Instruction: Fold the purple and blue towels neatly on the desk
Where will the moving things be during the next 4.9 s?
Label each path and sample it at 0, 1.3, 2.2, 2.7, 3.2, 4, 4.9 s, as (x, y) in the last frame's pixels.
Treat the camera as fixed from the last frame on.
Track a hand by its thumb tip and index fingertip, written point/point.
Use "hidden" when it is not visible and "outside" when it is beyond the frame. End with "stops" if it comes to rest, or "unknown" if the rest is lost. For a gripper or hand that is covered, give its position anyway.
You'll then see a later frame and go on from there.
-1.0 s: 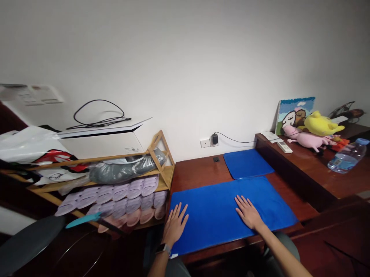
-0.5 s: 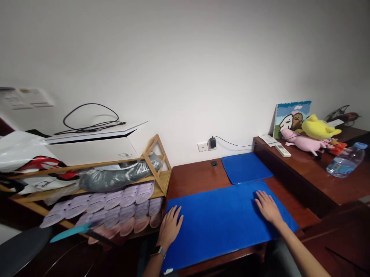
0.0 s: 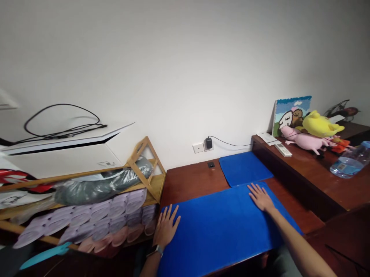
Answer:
left hand: (178, 218)/(177, 206) (178, 217)/(177, 206) (178, 216)/(176, 206) (179, 216)/(176, 206) (179, 216)/(176, 206) (178, 226)/(181, 215) (179, 255)/(180, 236)
right hand: (250, 195)/(248, 186) (264, 194)/(263, 185) (235, 200)/(233, 191) (263, 194)/(263, 186) (224, 205)/(222, 194) (233, 210)/(230, 198) (281, 218)/(280, 206)

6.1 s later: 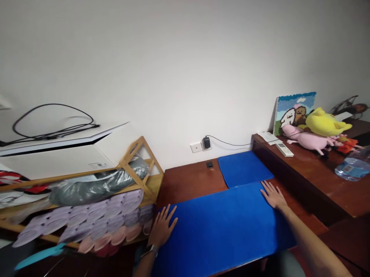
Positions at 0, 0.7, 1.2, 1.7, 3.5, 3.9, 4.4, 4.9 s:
blue towel with white tag: (220, 229) (220, 229) (220, 229) (220, 231) (161, 267) (133, 268) outside (205, 248)
left hand: (175, 219)/(175, 207) (174, 218)/(174, 206) (261, 237)/(263, 231) unknown
right hand: (261, 190)/(262, 182) (265, 187)/(264, 183) (265, 183)/(263, 184) (266, 183)/(266, 184) (155, 210)/(154, 207) (193, 192)/(193, 187) (258, 226)/(250, 214) (215, 181)/(214, 179)

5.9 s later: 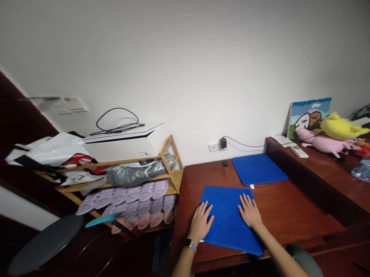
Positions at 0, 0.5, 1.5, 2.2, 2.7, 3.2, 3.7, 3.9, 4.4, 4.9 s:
left hand: (209, 216)/(210, 207) (215, 215)/(214, 204) (220, 198)/(219, 189) (206, 198)/(203, 190) (233, 210)/(231, 199) (207, 215)/(204, 203) (216, 231)/(210, 216) (205, 235)/(199, 221) (224, 223)/(221, 209) (211, 223)/(207, 210)
right hand: (238, 206)/(241, 196) (236, 197)/(239, 189) (236, 197)/(238, 188) (236, 197)/(238, 189) (234, 207)/(234, 197) (233, 209)/(234, 199) (239, 224)/(241, 210) (244, 223)/(247, 210) (236, 220)/(237, 207) (241, 215)/(242, 203)

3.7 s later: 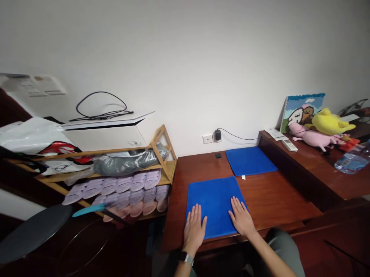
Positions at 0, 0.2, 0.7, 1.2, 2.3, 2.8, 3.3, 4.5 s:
left hand: (206, 218)/(202, 204) (196, 221)/(191, 209) (214, 210)/(213, 198) (202, 210)/(199, 199) (207, 189)/(205, 180) (200, 190)/(197, 182) (223, 190)/(221, 182) (216, 185)/(214, 177)
right hand: (229, 211)/(231, 198) (234, 210)/(237, 198) (226, 208)/(228, 196) (231, 203)/(233, 192) (227, 187)/(227, 178) stops

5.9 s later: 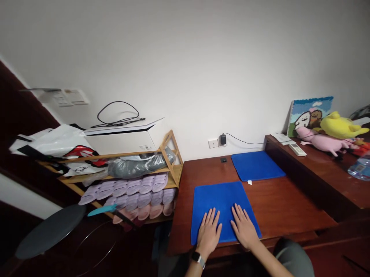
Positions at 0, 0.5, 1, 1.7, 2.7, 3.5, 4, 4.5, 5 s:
left hand: (219, 223)/(219, 209) (197, 226)/(195, 211) (202, 222)/(200, 208) (212, 212)/(210, 201) (226, 198)/(224, 189) (204, 198)/(201, 190) (223, 191)/(222, 183) (203, 190)/(199, 182) (210, 195)/(207, 187)
right hand: (231, 217)/(231, 203) (240, 218)/(242, 204) (240, 213)/(243, 202) (230, 210)/(232, 199) (232, 203)/(234, 194) (230, 189)/(232, 182) stops

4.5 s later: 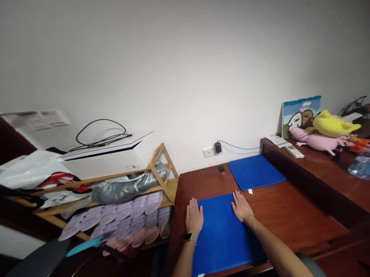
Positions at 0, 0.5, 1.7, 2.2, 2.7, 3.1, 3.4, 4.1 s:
blue towel with white tag: (223, 231) (223, 231) (223, 231) (223, 237) (225, 238) (266, 263) (277, 206) (254, 166)
left hand: (202, 206)/(198, 197) (211, 211)/(206, 202) (196, 246)/(197, 230) outside (181, 276)/(192, 268) (207, 230)/(209, 227) (235, 174)/(234, 176) (243, 175)/(244, 179)
right hand: (232, 201)/(234, 192) (232, 201)/(234, 192) (240, 233)/(234, 224) (268, 269)/(260, 265) (279, 258)/(263, 247) (332, 224)/(315, 211) (299, 161)/(293, 162) (280, 168)/(275, 167)

